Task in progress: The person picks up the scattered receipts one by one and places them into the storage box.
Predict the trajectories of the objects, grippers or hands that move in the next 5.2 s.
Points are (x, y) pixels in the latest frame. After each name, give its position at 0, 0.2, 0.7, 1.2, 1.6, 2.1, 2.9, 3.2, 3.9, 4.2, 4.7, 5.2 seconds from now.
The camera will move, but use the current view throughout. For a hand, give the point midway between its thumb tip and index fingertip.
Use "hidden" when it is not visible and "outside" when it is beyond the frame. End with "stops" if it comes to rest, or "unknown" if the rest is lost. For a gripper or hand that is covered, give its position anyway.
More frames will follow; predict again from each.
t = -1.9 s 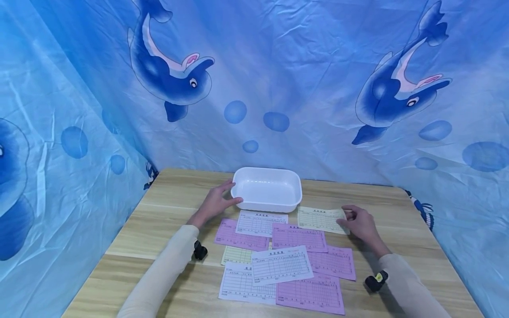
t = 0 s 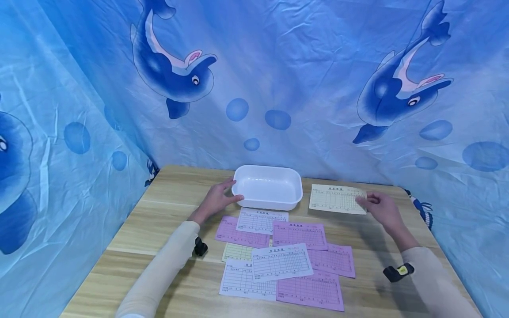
yellow receipt: (338, 199) (337, 193) (325, 183) (310, 174) (298, 174) (281, 175) (266, 180) (261, 182) (259, 187) (259, 188) (260, 193) (260, 193)
right hand: (358, 199) (358, 194) (345, 183) (328, 174) (315, 174) (297, 173) (278, 178) (274, 179) (270, 182) (269, 183) (272, 183) (282, 177)

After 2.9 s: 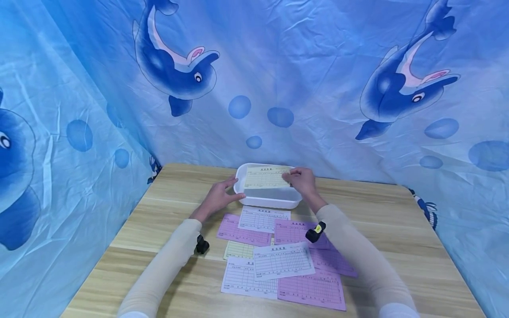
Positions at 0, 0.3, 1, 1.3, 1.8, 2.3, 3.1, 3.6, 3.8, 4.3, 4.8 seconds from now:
right hand: (280, 175) (276, 176) (272, 180) (272, 180) (274, 180) (285, 174) (308, 210) (304, 236) (304, 242) (303, 247) (302, 251)

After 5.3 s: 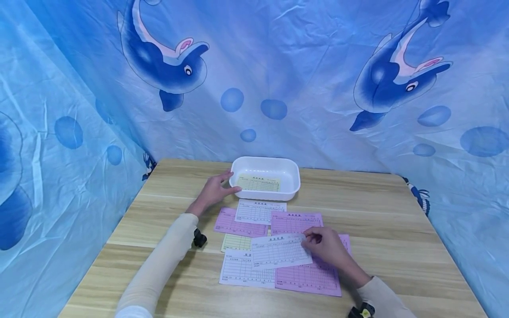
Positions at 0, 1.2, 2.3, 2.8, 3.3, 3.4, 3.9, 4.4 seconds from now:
white receipt: (281, 251) (281, 231) (280, 187) (275, 174) (271, 169) (270, 169) (263, 172) (258, 176)
right hand: (299, 244) (302, 225) (302, 181) (295, 169) (290, 164) (288, 163) (280, 166) (274, 169)

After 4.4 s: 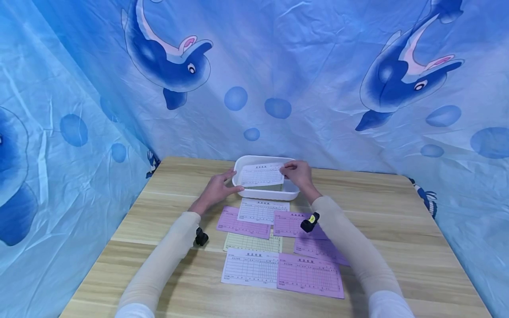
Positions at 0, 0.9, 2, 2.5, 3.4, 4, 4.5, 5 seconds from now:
right hand: (277, 168) (284, 164) (314, 195) (321, 210) (319, 220) stops

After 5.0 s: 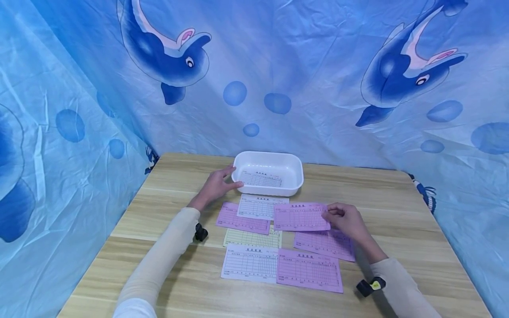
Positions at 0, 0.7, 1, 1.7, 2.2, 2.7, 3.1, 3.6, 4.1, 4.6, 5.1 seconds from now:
pink receipt: (301, 216) (301, 211) (298, 202) (284, 181) (275, 170) (268, 163) (262, 166) (259, 172) (259, 177) stops
right hand: (321, 215) (322, 207) (320, 200) (304, 178) (294, 166) (285, 161) (278, 163) (272, 168) (272, 170) (280, 162) (299, 167)

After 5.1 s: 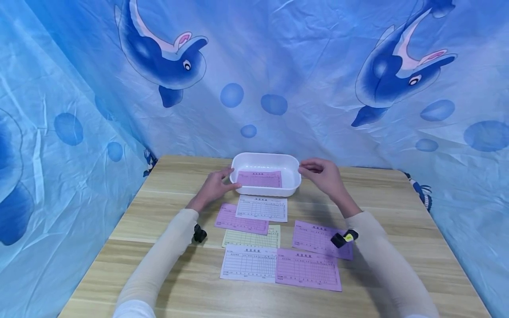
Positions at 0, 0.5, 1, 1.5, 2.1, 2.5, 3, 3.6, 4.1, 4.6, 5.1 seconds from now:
pink receipt: (322, 240) (322, 240) (322, 240) (322, 240) (322, 240) (322, 238) (323, 232) (319, 221) (314, 202) (300, 185) (287, 170)
right hand: (296, 167) (316, 189) (333, 213) (342, 227) (342, 233) (342, 234) (343, 227) (340, 214) (337, 199) (324, 181) (307, 165)

